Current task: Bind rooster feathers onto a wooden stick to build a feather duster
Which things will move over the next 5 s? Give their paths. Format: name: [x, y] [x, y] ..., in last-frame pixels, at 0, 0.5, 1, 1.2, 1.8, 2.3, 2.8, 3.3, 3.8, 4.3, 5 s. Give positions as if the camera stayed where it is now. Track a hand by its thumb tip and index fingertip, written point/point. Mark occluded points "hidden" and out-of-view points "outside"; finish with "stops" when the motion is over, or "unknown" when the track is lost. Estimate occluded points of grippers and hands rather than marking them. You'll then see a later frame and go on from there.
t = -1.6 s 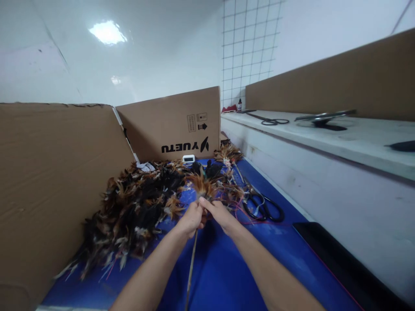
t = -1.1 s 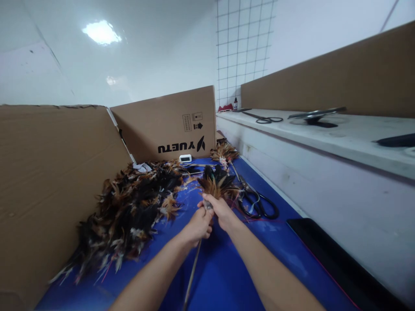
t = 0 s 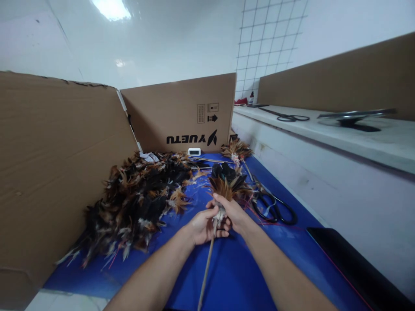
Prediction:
feather duster on wooden stick: [219, 213] [218, 213] [219, 213] [219, 213] [218, 212] [213, 208] [213, 214] stops
brown feather tuft: [178, 199] [178, 199] [178, 199] [178, 199] [178, 199] [178, 199] [178, 199] [176, 197] [199, 182] [216, 197] [215, 199]
left hand: [218, 206]/[229, 218] [218, 207]/[226, 216] [219, 208]/[227, 217] [220, 210]/[226, 217] [222, 212]/[223, 217] [219, 210]/[216, 214] [219, 213]/[217, 216] [218, 212]/[216, 215] [218, 212]/[216, 213] [220, 213]/[220, 215] [216, 206]/[222, 215]
right hand: [215, 195]/[209, 206] [214, 195]/[210, 206] [215, 196]/[210, 207] [214, 196]/[209, 207] [213, 197]/[208, 207] [218, 193]/[220, 194] [181, 192]/[178, 195] [180, 191]/[178, 193] [196, 188]/[200, 185] [215, 201]/[218, 203] [214, 202]/[220, 206]

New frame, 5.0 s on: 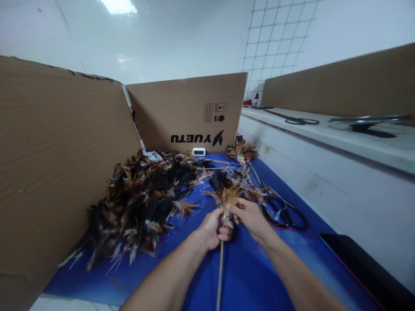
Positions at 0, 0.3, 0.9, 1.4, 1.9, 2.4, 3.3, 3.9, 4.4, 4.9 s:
feather duster on wooden stick: [224, 215] [224, 215] [222, 210] [234, 214] [239, 218] [237, 218] [237, 219] [232, 217] [227, 220] [226, 221]
left hand: [227, 209]/[234, 219] [228, 207]/[234, 221] [228, 204]/[226, 216] [247, 215]/[242, 223] [238, 210]/[252, 230] [232, 211]/[245, 228] [237, 217]/[247, 227] [237, 218]/[238, 227] [234, 221]/[229, 225] [234, 223]/[232, 228]
right hand: [227, 205]/[232, 210] [226, 205]/[232, 210] [228, 204]/[230, 216] [227, 202]/[226, 210] [231, 199]/[226, 209] [230, 201]/[223, 210] [231, 203]/[222, 212] [227, 204]/[221, 214] [206, 198]/[203, 197] [183, 204]/[182, 205]

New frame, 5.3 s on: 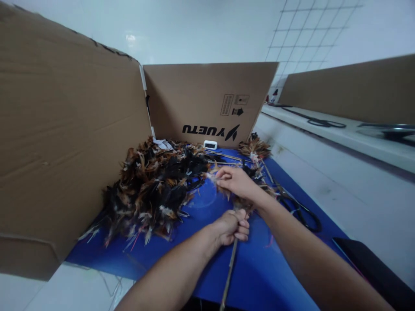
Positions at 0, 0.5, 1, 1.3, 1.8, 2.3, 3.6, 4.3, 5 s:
feather duster on wooden stick: [241, 214] [243, 214] [243, 212] [243, 212] [243, 212] [243, 209] [246, 212] [246, 209] [246, 203]
brown feather tuft: [215, 178] [251, 210] [249, 211] [247, 211] [246, 206] [250, 200] hidden hidden hidden
left hand: [245, 212]/[245, 216] [250, 215]/[246, 218] [248, 213]/[248, 219] [248, 211]/[247, 219] [249, 209]/[248, 220] [248, 207]/[246, 217] [243, 203]/[257, 219] [256, 215]/[253, 222] [255, 209]/[245, 216]
right hand: [218, 183]/[216, 180] [255, 211]/[249, 213] [252, 209]/[246, 212] [251, 207]/[245, 210] [247, 206]/[244, 205] [268, 210]/[267, 218] [241, 197]/[233, 206] [243, 199]/[234, 208] [253, 196]/[246, 199]

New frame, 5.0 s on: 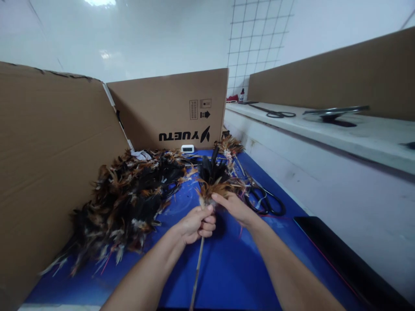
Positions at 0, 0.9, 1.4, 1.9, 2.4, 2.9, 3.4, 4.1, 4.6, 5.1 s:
feather duster on wooden stick: [209, 202] [194, 195] [191, 194] [189, 193] [188, 194] [189, 194] [189, 194] [194, 196] [195, 199] [198, 199]
white zip tie: [261, 201] [261, 201] [261, 201] hidden hidden hidden [260, 180] [207, 198] [202, 201] [204, 201]
red string: [241, 230] [226, 216] [222, 235] [228, 249] stops
left hand: [214, 207]/[208, 215] [201, 195]/[196, 203] [198, 193]/[193, 202] [196, 192]/[190, 201] [195, 192]/[190, 201] [195, 192]/[191, 200] [196, 193]/[192, 202] [201, 195]/[195, 205] [202, 196]/[198, 205] [205, 198]/[200, 207]
right hand: [213, 195]/[211, 198] [228, 221]/[230, 225] [227, 208]/[221, 201] [244, 191]/[239, 183] [237, 198]/[227, 192] [256, 186]/[261, 185] [262, 184]/[262, 188] [214, 203]/[215, 208] [208, 203]/[207, 207] [209, 202]/[207, 205]

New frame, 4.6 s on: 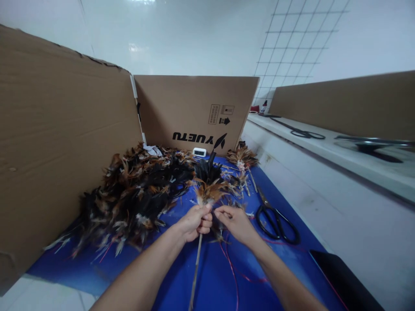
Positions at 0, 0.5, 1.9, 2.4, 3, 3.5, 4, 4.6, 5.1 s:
feather duster on wooden stick: [205, 206] [208, 206] [210, 209] [209, 209] [210, 210] [212, 213] [219, 216] [216, 217] [235, 237]
white zip tie: [213, 210] [216, 210] [218, 212] [217, 216] [218, 214] [218, 214] [218, 214] [209, 220] [218, 236]
left hand: [213, 205]/[206, 212] [216, 207]/[209, 215] [218, 209]/[213, 217] [217, 208]/[211, 218] [218, 209]/[212, 220] [223, 212]/[217, 222] [231, 219]/[225, 228] [228, 220]/[225, 232] [250, 249]/[244, 252]
right hand: [217, 213]/[215, 217] [219, 212]/[216, 214] [219, 211]/[221, 219] [221, 217]/[220, 225] [221, 216]/[223, 224] [221, 212]/[227, 223] [219, 207]/[226, 219] [220, 210]/[222, 223] [214, 218]/[208, 223]

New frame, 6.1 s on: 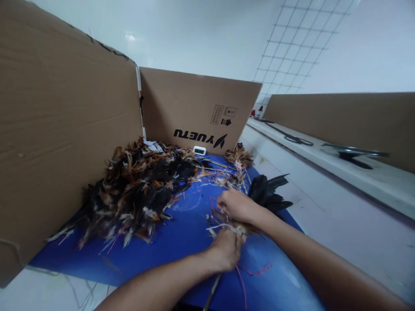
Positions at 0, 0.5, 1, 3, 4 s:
feather duster on wooden stick: [239, 230] [237, 228] [237, 227] [232, 227] [234, 223]
white zip tie: [224, 227] [223, 226] [223, 226] [233, 228] [229, 217]
left hand: [245, 237]/[249, 243] [245, 235]/[247, 233] [243, 235]/[242, 226] [243, 227]/[242, 241] [240, 219]/[239, 234]
right hand: [227, 207]/[224, 211] [224, 202]/[221, 205] [227, 200]/[223, 202] [245, 229]/[244, 230] [242, 227]/[241, 228]

